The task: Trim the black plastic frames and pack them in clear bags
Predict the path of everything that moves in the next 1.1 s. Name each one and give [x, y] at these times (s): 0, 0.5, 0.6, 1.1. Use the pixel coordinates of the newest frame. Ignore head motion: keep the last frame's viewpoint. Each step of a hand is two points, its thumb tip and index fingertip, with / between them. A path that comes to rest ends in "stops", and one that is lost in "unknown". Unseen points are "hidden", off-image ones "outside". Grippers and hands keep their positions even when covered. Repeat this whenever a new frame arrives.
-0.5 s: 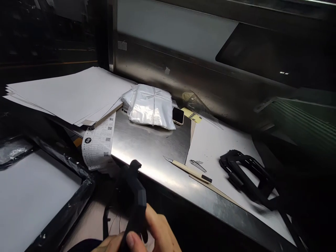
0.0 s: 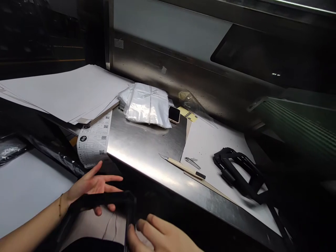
black plastic frame: [100, 220] [111, 208] [112, 206] [109, 220]
left hand: [108, 166]/[124, 181] [119, 191]/[126, 200] [114, 201]/[124, 201] [113, 199]/[121, 199]

